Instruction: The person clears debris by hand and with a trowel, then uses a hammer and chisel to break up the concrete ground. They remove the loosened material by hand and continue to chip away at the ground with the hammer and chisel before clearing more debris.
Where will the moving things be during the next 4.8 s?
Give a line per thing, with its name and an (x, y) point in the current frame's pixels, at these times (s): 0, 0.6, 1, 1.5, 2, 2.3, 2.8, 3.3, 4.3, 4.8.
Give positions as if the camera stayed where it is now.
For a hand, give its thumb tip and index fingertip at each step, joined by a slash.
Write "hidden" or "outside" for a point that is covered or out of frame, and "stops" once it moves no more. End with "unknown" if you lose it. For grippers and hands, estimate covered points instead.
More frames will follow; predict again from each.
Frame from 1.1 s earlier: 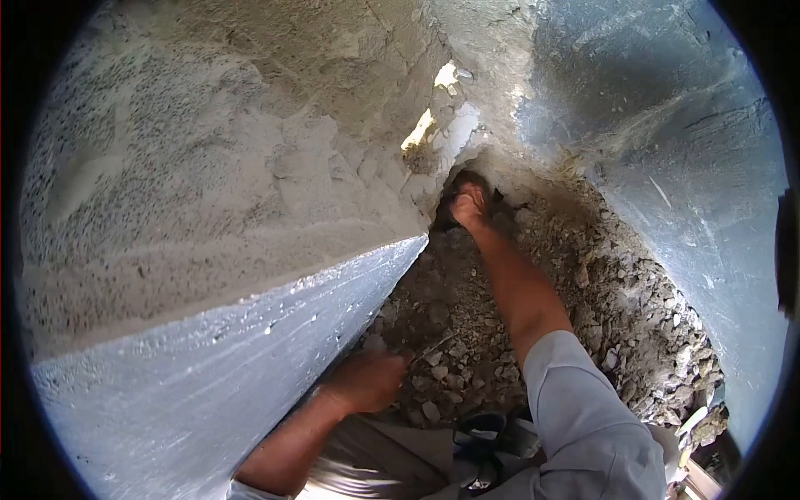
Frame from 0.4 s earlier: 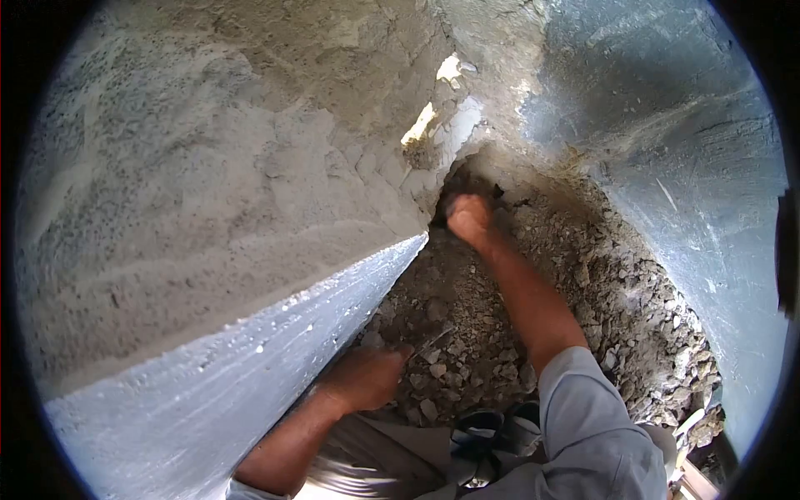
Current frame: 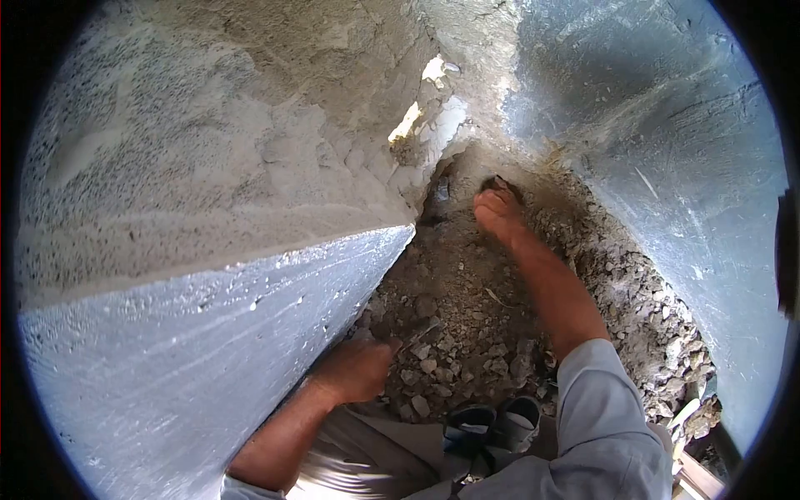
metal chisel: (410, 337) (409, 342) (409, 341) (432, 343) (399, 359) (393, 357) (389, 361) (383, 362) stops
left hand: (381, 375)/(393, 343) (378, 376)/(393, 346) (378, 375)/(393, 344) (393, 375)/(415, 341) (383, 377)/(405, 347) (380, 379)/(400, 350) (380, 381)/(398, 353) (372, 382)/(391, 351) (370, 379)/(384, 346) (371, 379)/(383, 348)
right hand: (469, 211)/(471, 207) (445, 220)/(451, 213) (487, 238)/(489, 224) (566, 347)/(574, 334) (574, 385)/(580, 367) (558, 430)/(564, 413) (556, 441)/(571, 417) (547, 423)/(552, 407) (551, 435)/(561, 414) (550, 437)/(560, 419)

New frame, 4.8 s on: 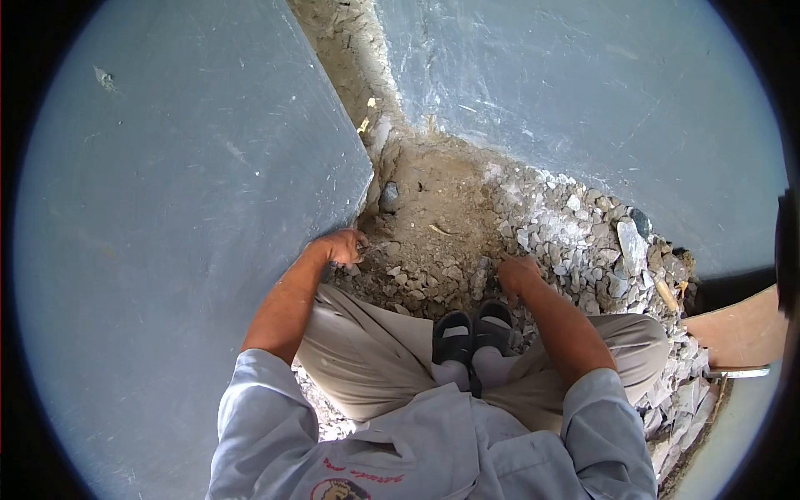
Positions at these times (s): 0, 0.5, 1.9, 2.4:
right hand: (515, 300)/(515, 285) (515, 297)/(515, 284) (511, 264)/(509, 257) (552, 213)/(551, 192)

